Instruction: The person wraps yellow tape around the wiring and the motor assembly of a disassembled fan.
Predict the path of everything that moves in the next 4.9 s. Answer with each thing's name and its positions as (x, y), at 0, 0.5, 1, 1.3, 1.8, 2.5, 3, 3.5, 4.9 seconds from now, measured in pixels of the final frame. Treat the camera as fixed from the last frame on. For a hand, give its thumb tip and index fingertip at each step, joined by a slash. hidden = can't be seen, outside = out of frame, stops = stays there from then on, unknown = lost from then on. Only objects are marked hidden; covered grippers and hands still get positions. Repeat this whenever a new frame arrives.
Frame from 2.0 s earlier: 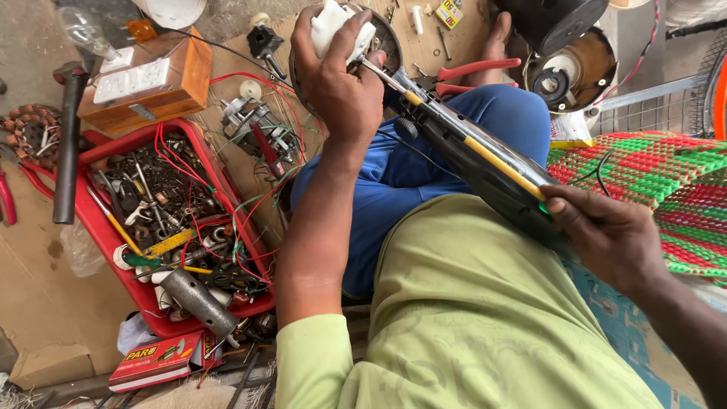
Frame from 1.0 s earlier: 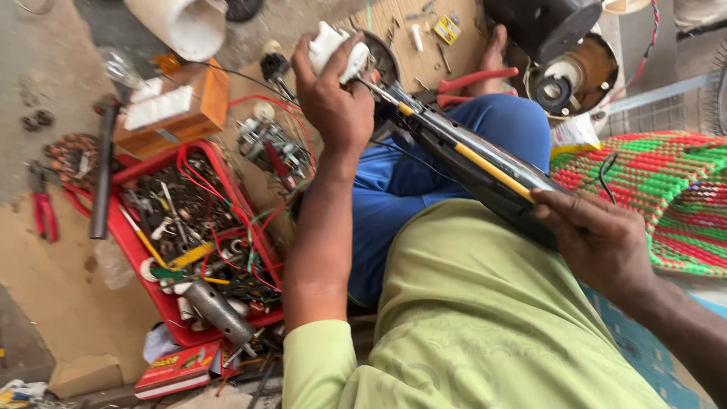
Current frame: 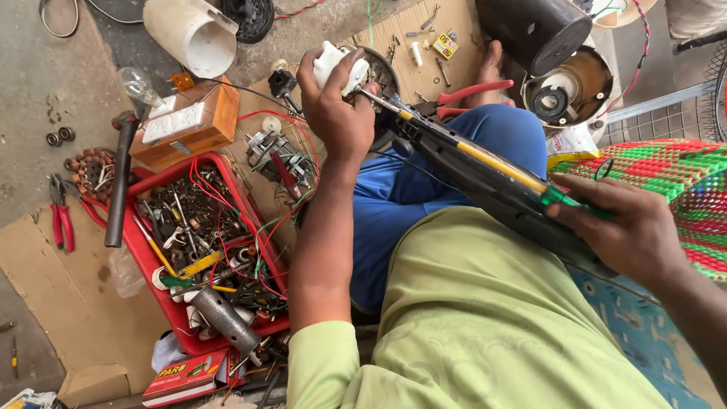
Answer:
black fan stand with motor assembly: (437, 148) (432, 153) (435, 151) (441, 154) (411, 155) stops
long yellow screwdriver with green handle: (494, 164) (489, 175) (495, 172) (516, 155) (467, 92) (442, 93) (445, 93) stops
left hand: (374, 86)/(359, 54) (371, 84)/(355, 58) (374, 85)/(356, 54) (374, 116)/(356, 65) (154, 281)/(114, 280) outside (116, 377)/(131, 385) (337, 301)/(330, 297) (343, 303)/(348, 309)
right hand: (556, 215)/(559, 176) (539, 218)/(533, 200) (554, 186)/(533, 191) (589, 181)/(567, 172) (490, 119)/(491, 107) (436, 121)/(441, 108) (410, 119)/(417, 112) (487, 97)/(496, 91) (420, 74)/(418, 72)

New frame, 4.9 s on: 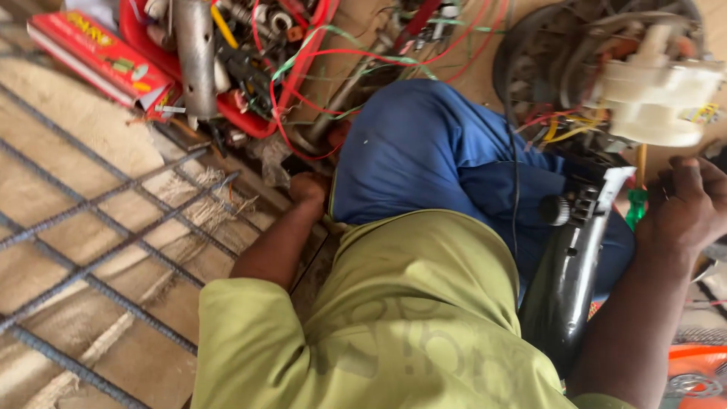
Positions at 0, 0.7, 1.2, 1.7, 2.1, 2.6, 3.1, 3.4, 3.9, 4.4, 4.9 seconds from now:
black fan stand with motor assembly: (588, 204) (588, 204) (588, 204) (588, 204) (588, 204) (719, 285) outside stops
roll of yellow tape: hidden hidden (231, 76) (237, 79) (162, 25) (471, 195) (592, 304) (592, 306) (580, 309) (559, 306) (562, 306)
left hand: (328, 172)/(324, 178) (217, 88)/(215, 78) (220, 61)/(220, 55) (227, 79)/(221, 55) (192, 55)/(176, 25) (452, 190)/(470, 156) (550, 284)/(574, 259) (557, 287)/(578, 272) (558, 293)/(565, 282) (539, 286)/(534, 274) (535, 292)/(527, 284)
right hand: (688, 160)/(689, 156) (680, 147)/(670, 149) (666, 149)/(665, 144) (673, 142)/(671, 136) outside (573, 321)/(608, 302) (580, 357)/(597, 346) (576, 347)/(587, 332) (564, 340)/(571, 322) (559, 342)/(563, 320) (565, 338)/(565, 311)

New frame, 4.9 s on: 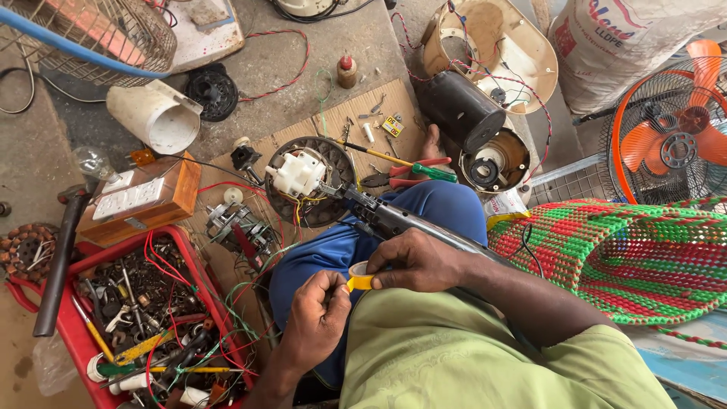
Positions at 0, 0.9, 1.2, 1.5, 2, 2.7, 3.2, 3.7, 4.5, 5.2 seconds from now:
black fan stand with motor assembly: (375, 214) (375, 214) (375, 214) (375, 214) (364, 229) (378, 195) (405, 192) stops
roll of yellow tape: (363, 276) (375, 280) (382, 278) (387, 235) (406, 191) (397, 152) (329, 206) (321, 199) (305, 190) (313, 195)
left hand: (346, 289)/(344, 291) (357, 303)/(356, 301) (356, 298)/(351, 289) (312, 276)/(302, 273) (297, 241)/(282, 221) (313, 237)/(306, 222) (319, 232)/(310, 218) (310, 226)/(307, 216) (307, 225)/(310, 221) (309, 234)/(309, 225)
right hand: (377, 287)/(371, 275) (383, 269)/(360, 261) (385, 261)/(370, 259) (404, 228)/(390, 216) (393, 265)/(389, 204) (413, 219)/(386, 170) (331, 241)/(323, 225) (326, 227)/(321, 215) (313, 228)/(304, 217) (319, 235)/(308, 224)

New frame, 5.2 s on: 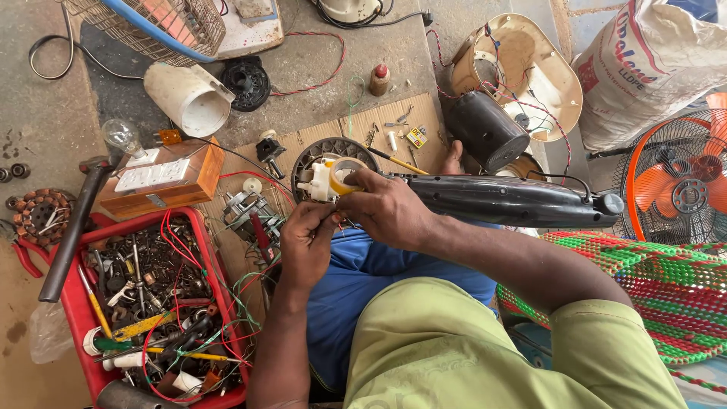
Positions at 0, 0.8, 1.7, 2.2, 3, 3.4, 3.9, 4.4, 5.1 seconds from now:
roll of yellow tape: (348, 176) (360, 169) (369, 169) (374, 180) (360, 200) (358, 201) (354, 206) (344, 228) (346, 202)
left hand: (336, 216)/(337, 207) (340, 211)/(343, 198) (341, 205)/(346, 195) (338, 212)/(343, 203) (340, 211)/(336, 202) (338, 211)/(335, 190) (332, 206)/(333, 199) (328, 211)/(332, 202) (349, 226)/(346, 213)
right hand: (348, 217)/(339, 204) (356, 209)/(348, 196) (362, 202)/(358, 193) (384, 202)/(384, 181) (365, 225)/(360, 208) (362, 227)/(357, 212) (358, 229)/(355, 215) (353, 250)/(346, 219) (356, 232)/(371, 158)

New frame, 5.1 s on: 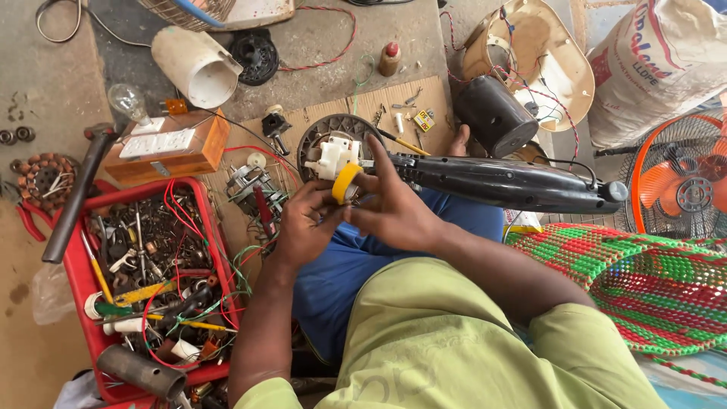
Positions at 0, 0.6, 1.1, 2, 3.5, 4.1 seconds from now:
roll of yellow tape: (348, 183) (362, 198) (357, 207) (366, 188) (356, 176) (360, 193)
left hand: (350, 208)/(347, 195) (341, 195)/(342, 186) (338, 189)/(340, 182) (345, 197)/(343, 188) (331, 195)/(335, 188) (334, 192)/(338, 184)
right hand: (356, 213)/(374, 139) (367, 222)/(362, 174) (359, 237)/(355, 177) (373, 239)/(376, 160) (366, 227)/(378, 142) (367, 209)/(366, 170)

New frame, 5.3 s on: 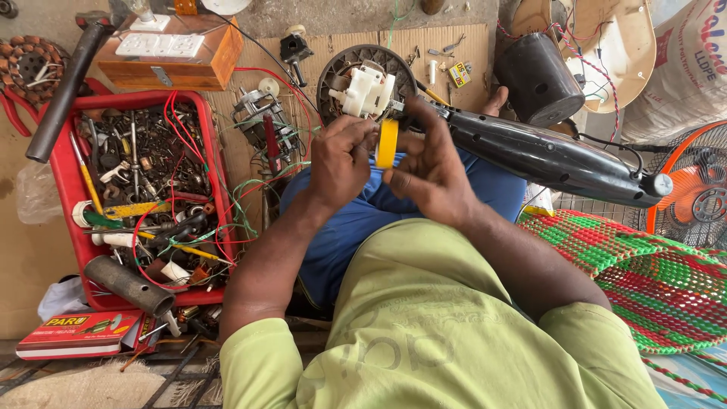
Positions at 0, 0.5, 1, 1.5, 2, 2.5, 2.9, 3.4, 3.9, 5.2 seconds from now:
roll of yellow tape: (387, 143) (400, 135) (398, 141) (401, 115) (389, 131) (402, 142) (406, 155) (400, 153) (395, 149) (395, 155)
left hand: (369, 135)/(378, 121) (368, 134)/(377, 124) (372, 130)/(375, 122) (371, 139)/(381, 126) (368, 133)/(374, 124) (371, 134)/(380, 122) (382, 142)/(385, 134) (376, 139)/(383, 127) (377, 138)/(383, 129) (378, 141)/(382, 135)
right hand: (390, 177)/(411, 100) (400, 164)/(420, 108) (403, 163)/(415, 124) (401, 161)/(443, 73) (399, 173)/(410, 89) (404, 166)/(409, 115) (401, 172)/(405, 119) (389, 171)/(391, 127) (388, 167)/(388, 129) (386, 173)/(381, 130)

